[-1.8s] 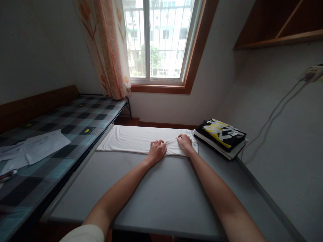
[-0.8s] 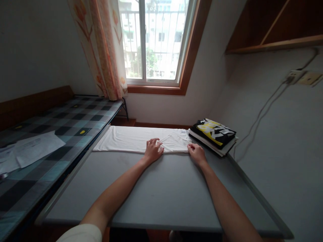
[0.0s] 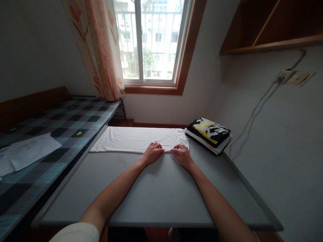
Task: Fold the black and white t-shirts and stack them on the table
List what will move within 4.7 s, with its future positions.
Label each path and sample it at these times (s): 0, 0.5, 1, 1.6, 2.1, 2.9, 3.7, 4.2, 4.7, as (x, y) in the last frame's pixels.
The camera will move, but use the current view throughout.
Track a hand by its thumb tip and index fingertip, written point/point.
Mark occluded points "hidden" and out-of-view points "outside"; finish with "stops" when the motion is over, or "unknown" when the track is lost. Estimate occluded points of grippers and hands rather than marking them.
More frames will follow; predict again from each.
white t-shirt: (141, 139) (141, 139) (141, 139) (141, 138) (144, 139) (144, 151) stops
left hand: (163, 152)/(164, 152) (164, 152)/(164, 153) (163, 151)/(163, 152) (153, 151)/(153, 151) (97, 150)/(100, 149) (78, 173)/(76, 175) (95, 152)/(95, 151) (118, 159)/(118, 151) (119, 156)/(118, 150)
right hand: (172, 152)/(171, 151) (180, 153)/(175, 151) (184, 152)/(179, 150) (184, 152)/(180, 150) (185, 150)/(181, 148) (199, 169)/(196, 170) (194, 157)/(191, 155) (173, 159)/(171, 153) (172, 162)/(171, 154)

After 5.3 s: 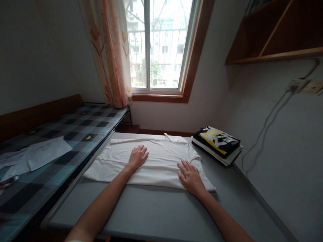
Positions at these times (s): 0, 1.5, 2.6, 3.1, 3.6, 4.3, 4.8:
white t-shirt: (151, 159) (151, 161) (147, 162) (145, 163) stops
left hand: (148, 153)/(148, 149) (147, 153)/(148, 149) (163, 141)/(163, 139) (166, 142)/(166, 140) stops
right hand: (179, 173)/(177, 164) (173, 132)/(173, 131) (184, 145)/(187, 140) (186, 145)/(187, 140) (187, 145)/(184, 143) (186, 145)/(186, 143) (185, 143)/(184, 141)

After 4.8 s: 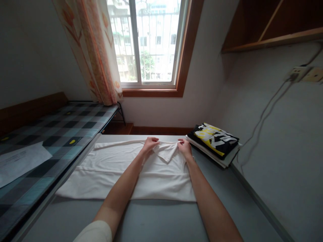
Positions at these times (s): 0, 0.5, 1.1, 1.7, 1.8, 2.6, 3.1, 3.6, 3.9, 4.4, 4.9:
left hand: (160, 143)/(160, 141) (160, 144)/(160, 139) (160, 144)/(159, 139) (158, 147)/(159, 141) (158, 147)/(159, 141) (163, 149)/(167, 146) (163, 149)/(166, 147) (164, 150)/(166, 146) (158, 145)/(160, 143) (120, 144)/(125, 140) (98, 145)/(104, 143)
right hand: (179, 143)/(178, 140) (176, 146)/(178, 142) (169, 155)/(169, 143) (172, 155)/(170, 147) (174, 149)/(175, 143) (170, 146)/(169, 143) (168, 153)/(168, 152) (171, 146)/(170, 146) (173, 146)/(173, 146) (174, 146)/(173, 146) (181, 144)/(177, 140)

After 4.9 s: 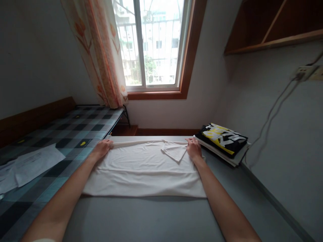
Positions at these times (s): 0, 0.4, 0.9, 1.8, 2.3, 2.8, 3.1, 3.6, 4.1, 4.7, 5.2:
white t-shirt: (146, 165) (147, 166) (147, 172) stops
left hand: (109, 146)/(114, 144) (108, 144)/(112, 145) (97, 157)/(101, 155) (93, 167)/(98, 164) (100, 167)/(101, 163) (98, 166)/(101, 162) (97, 168)/(101, 165) (98, 168)/(100, 165) (98, 167)/(101, 165) (95, 169)/(99, 167) (110, 170)/(112, 159)
right hand: (189, 144)/(185, 140) (191, 144)/(188, 145) (200, 158)/(198, 159) (203, 168)/(200, 166) (182, 171)/(178, 167) (177, 169)/(174, 169) (199, 167)/(193, 164) (196, 169)/(193, 167) (171, 172)/(170, 164) (202, 170)/(201, 170) (181, 165)/(182, 157)

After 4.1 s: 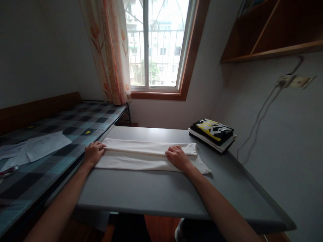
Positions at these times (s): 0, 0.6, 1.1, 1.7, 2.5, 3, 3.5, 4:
white t-shirt: (149, 155) (149, 156) (149, 156) (150, 156) (151, 156) (150, 156) (163, 158) (164, 157)
left hand: (104, 148)/(106, 147) (101, 150)/(104, 149) (114, 151)/(116, 144) (106, 150)/(105, 148) (104, 150)/(104, 146) (103, 149)/(103, 142) (145, 145)/(145, 141) (145, 150)/(138, 152)
right hand: (167, 155)/(167, 148) (194, 154)/(193, 155) (177, 151)/(178, 145) (187, 151)/(186, 145) (188, 152)/(187, 148) stops

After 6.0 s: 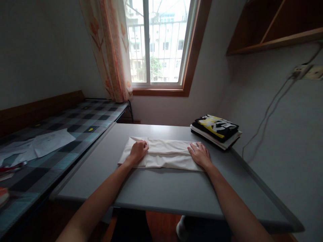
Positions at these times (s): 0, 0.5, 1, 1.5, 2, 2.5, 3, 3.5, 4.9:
white t-shirt: (164, 153) (164, 153) (161, 153) (163, 154) (145, 152) (144, 152) (146, 152) (147, 152) (151, 141)
left hand: (148, 144)/(147, 147) (151, 150)/(147, 140) (147, 148)/(145, 140) (147, 149)/(145, 140) (144, 151)/(145, 141) (144, 149)/(145, 144) (145, 148)/(145, 144) (145, 148)/(145, 143) (145, 143)/(142, 139)
right hand: (189, 148)/(190, 144) (197, 147)/(201, 148) (192, 146)/(190, 137) (189, 145)/(187, 143) (146, 147)/(147, 142) (165, 160)/(158, 154) (159, 152)/(159, 150) (166, 140)/(167, 138) (160, 147)/(159, 145)

